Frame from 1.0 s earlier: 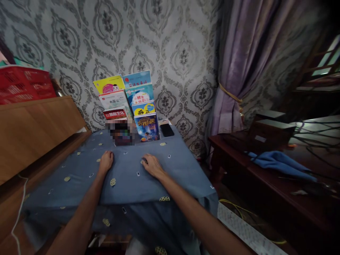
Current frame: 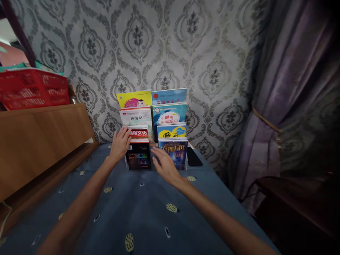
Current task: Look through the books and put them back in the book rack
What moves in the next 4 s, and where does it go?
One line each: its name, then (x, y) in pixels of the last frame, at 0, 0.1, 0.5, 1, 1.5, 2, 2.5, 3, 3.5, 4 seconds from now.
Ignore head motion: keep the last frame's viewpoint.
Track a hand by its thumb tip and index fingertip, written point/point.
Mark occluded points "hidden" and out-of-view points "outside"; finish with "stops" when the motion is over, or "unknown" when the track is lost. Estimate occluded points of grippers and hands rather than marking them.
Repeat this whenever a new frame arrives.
left hand: (129, 137)/(131, 129) (131, 136)/(133, 128) (130, 134)/(133, 127) (127, 113)/(128, 108) (125, 112)/(129, 109) (121, 116)/(123, 111) (120, 113)/(119, 109) (154, 109)/(156, 107) stops
right hand: (154, 159)/(148, 151) (149, 144)/(143, 135) (145, 133)/(140, 125) (147, 114)/(142, 107) (147, 116)/(142, 108) (151, 111)/(146, 107) (156, 107)/(152, 103) (171, 109)/(167, 104) (184, 110)/(183, 105) (180, 121)/(180, 122)

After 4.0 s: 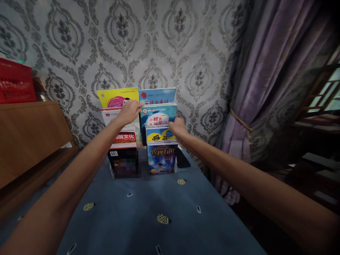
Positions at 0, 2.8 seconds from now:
left hand: (141, 109)/(144, 107) (134, 111)/(137, 107)
right hand: (169, 123)/(169, 124) (167, 114)/(168, 112)

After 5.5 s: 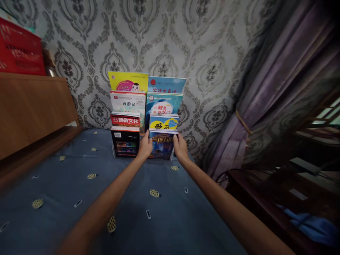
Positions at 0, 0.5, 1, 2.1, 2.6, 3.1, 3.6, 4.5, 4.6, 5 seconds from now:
left hand: (152, 139)/(151, 128) (153, 143)/(149, 131) (138, 151)/(141, 139) (115, 128)/(115, 123) (121, 120)/(122, 110) (119, 118)/(122, 111) (110, 107)/(119, 108) (116, 97)/(119, 90) (116, 94)/(118, 88) (113, 89)/(115, 85)

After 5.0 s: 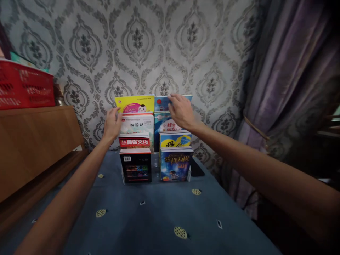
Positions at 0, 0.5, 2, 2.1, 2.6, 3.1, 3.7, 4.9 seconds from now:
left hand: (121, 114)/(122, 109) (148, 118)/(150, 110) (175, 142)/(176, 133) (176, 144)/(176, 132) (170, 163)/(164, 152) (173, 171)/(164, 162) (169, 175)/(161, 166) (132, 176)/(133, 171)
right hand: (170, 106)/(165, 100) (184, 108)/(180, 99) (196, 152)/(190, 144) (200, 158)/(194, 150) (191, 167)/(189, 157) (190, 176)/(189, 164) (190, 181)/(189, 167) (197, 179)/(198, 167)

